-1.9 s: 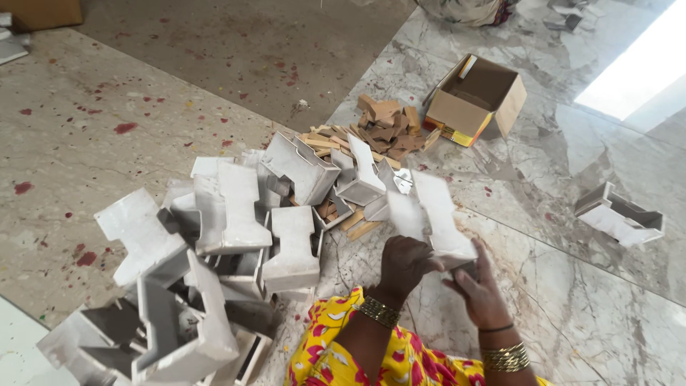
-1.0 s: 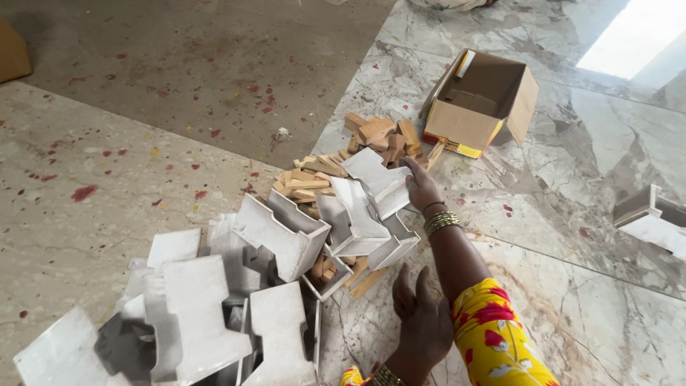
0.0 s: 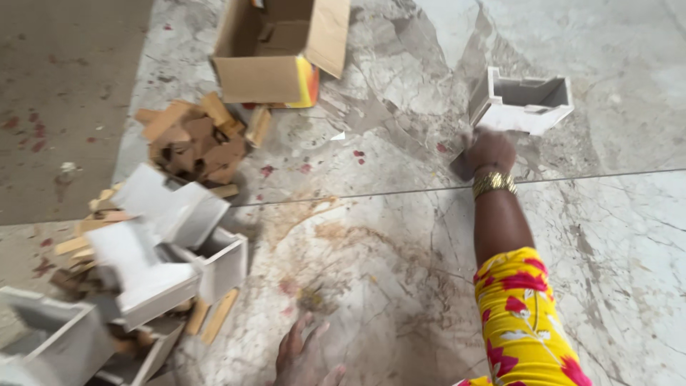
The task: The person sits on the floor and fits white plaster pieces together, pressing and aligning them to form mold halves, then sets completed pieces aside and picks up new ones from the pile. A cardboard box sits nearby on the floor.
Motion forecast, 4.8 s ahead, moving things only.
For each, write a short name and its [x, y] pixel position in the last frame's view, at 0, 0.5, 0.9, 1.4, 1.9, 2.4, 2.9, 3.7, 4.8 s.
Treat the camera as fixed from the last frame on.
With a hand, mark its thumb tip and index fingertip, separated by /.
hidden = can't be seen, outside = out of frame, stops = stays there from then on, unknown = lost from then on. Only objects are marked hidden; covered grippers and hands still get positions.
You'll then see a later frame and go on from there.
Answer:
white notched U-shaped holder: [501, 105] [509, 118] [524, 247] [476, 354] outside [335, 370] [324, 373] [354, 359] [359, 352]
white notched U-shaped holder: [547, 103] [550, 114] [546, 164] [537, 174] stops
small dark sandpaper piece: [463, 165] [481, 162] [460, 209] [425, 289] outside [349, 381] [339, 364] hidden hidden
left hand: [341, 369]/[322, 323] [329, 377]/[318, 342] [332, 369]/[323, 335] outside/[352, 359] outside/[340, 383] outside outside/[289, 333] outside/[356, 343] outside/[350, 343]
right hand: [461, 135]/[473, 131] [483, 135]/[494, 128] [540, 289]/[540, 279] [487, 376]/[488, 351] [383, 385]/[376, 372] outside outside/[336, 347] outside/[314, 372] [291, 359]/[307, 305]

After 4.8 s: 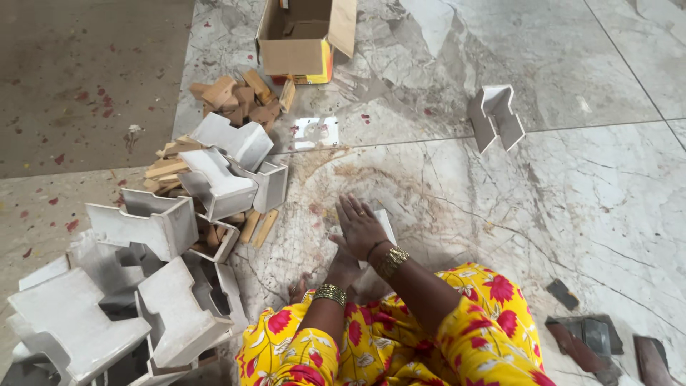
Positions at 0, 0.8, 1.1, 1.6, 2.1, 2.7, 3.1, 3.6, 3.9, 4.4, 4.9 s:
white notched U-shaped holder: [377, 229] [374, 233] [371, 230] [374, 231] [377, 228] [376, 240] [356, 244] [373, 246] [351, 246] stops
left hand: [374, 256]/[370, 226] [378, 244]/[366, 216] [381, 257]/[363, 224] [382, 248]/[378, 233] [378, 259]/[361, 218] [379, 268]/[362, 219] [365, 264]/[323, 230] [347, 240]/[322, 228] [343, 233]/[309, 225] [339, 231]/[310, 229] [344, 231]/[313, 231]
right hand: [330, 235]/[339, 201] [341, 267]/[349, 228] [347, 253]/[356, 217] [354, 273]/[363, 236] [342, 245]/[353, 209] [387, 224]/[393, 203] [368, 231]/[368, 213] [350, 267]/[357, 231] [368, 226]/[380, 212] [365, 230]/[369, 215] [366, 224]/[371, 209]

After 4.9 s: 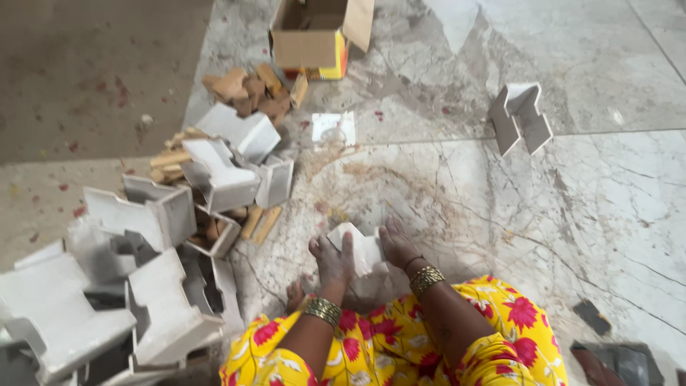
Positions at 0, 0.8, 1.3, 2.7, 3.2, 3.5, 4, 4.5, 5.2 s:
white notched U-shaped holder: [359, 249] [362, 248] [357, 246] [379, 243] [363, 230] [373, 241] [374, 236] [380, 235] [373, 231]
small dark sandpaper piece: hidden hidden hidden [369, 238] [354, 241] [368, 232] [372, 228] [366, 230] [359, 233]
left hand: [350, 232]/[317, 231] [352, 235]/[334, 225] [350, 233]/[332, 221] [367, 281]/[361, 220] [365, 255]/[325, 205] [372, 274]/[350, 213] [377, 267]/[357, 212] [377, 263]/[366, 224] [370, 260]/[342, 209]
right hand: [374, 226]/[381, 211] [370, 233]/[379, 214] [370, 238]/[373, 215] [361, 263]/[369, 220] [356, 271]/[355, 231] [364, 251]/[368, 212] [371, 249]/[371, 211] [363, 255]/[363, 215] [363, 253]/[365, 216]

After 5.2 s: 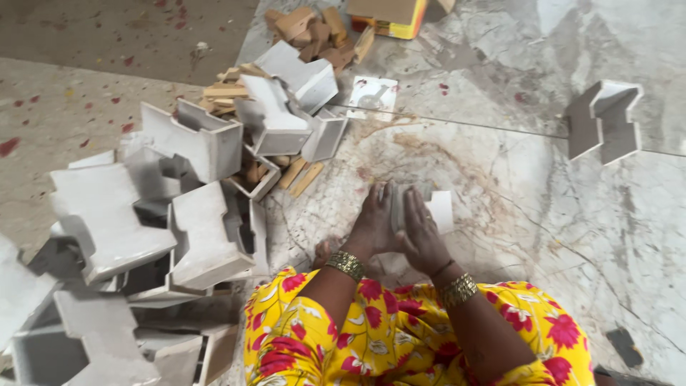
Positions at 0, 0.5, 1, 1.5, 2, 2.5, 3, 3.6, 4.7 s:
white notched U-shaped holder: [418, 211] [420, 211] [418, 210] [409, 206] [402, 207] [408, 216] [409, 215] [409, 214] [411, 208]
small dark sandpaper piece: [403, 209] [405, 205] [411, 203] [416, 202] [420, 200] [440, 200] [435, 201] [437, 199] hidden
left hand: [408, 239]/[391, 181] [407, 236]/[399, 186] [401, 238]/[375, 184] [415, 236]/[370, 179] [420, 226]/[366, 185] [416, 220]/[363, 198] [413, 227]/[372, 181] [412, 225]/[375, 180] [412, 237]/[399, 178]
right hand: [403, 231]/[413, 193] [392, 235]/[403, 194] [404, 224]/[412, 194] [421, 214]/[416, 195] [433, 196]/[426, 198] [458, 190]/[451, 199] [448, 193]/[438, 207] [449, 188]/[432, 195] [432, 235]/[438, 208]

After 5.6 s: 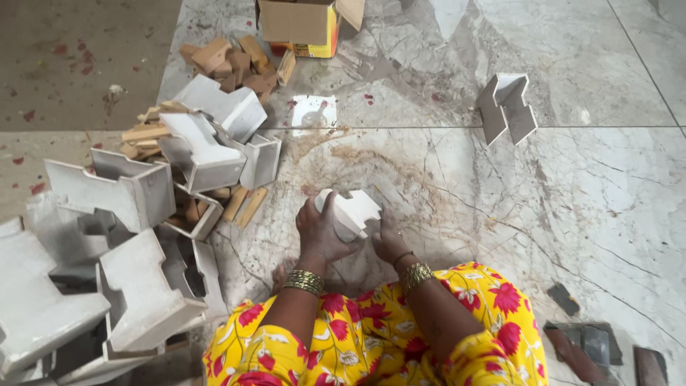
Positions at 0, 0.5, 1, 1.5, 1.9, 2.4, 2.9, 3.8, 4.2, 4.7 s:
small dark sandpaper piece: [374, 225] [362, 211] [356, 214] [359, 213] [364, 211] [359, 203] [360, 219] [362, 245] [366, 246] [370, 244]
left hand: [359, 241]/[332, 190] [341, 228]/[297, 193] [344, 227]/[301, 190] [342, 224]/[301, 188] [346, 223]/[303, 188] [356, 215]/[306, 189] [364, 227]/[325, 187] [358, 235]/[333, 188] [354, 244]/[340, 192] [353, 249]/[342, 196]
right hand: [375, 233]/[382, 200] [369, 227]/[365, 191] [369, 233]/[358, 199] [377, 233]/[367, 201] [378, 231]/[374, 196] [364, 227]/[356, 194] [388, 226]/[395, 199] [367, 265]/[347, 243] [371, 266]/[350, 257] [347, 256]/[344, 248]

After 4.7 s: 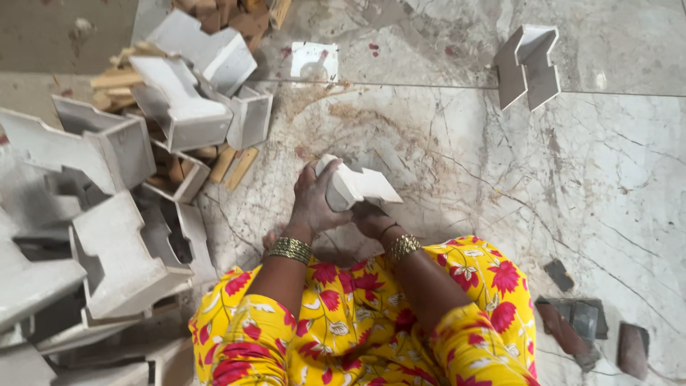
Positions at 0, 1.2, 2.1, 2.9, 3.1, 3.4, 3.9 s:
small dark sandpaper piece: [367, 210] [374, 214] [366, 212] [395, 212] [400, 203] [411, 203] [543, 259]
left hand: [348, 216]/[339, 159] [350, 223]/[346, 169] [350, 273]/[343, 220] outside outside outside outside
right hand: [342, 221]/[339, 213] [352, 242]/[353, 224] [359, 231]/[358, 203] [391, 227]/[385, 191] [403, 225]/[398, 188] [419, 231]/[411, 189] [557, 287]/[538, 251]

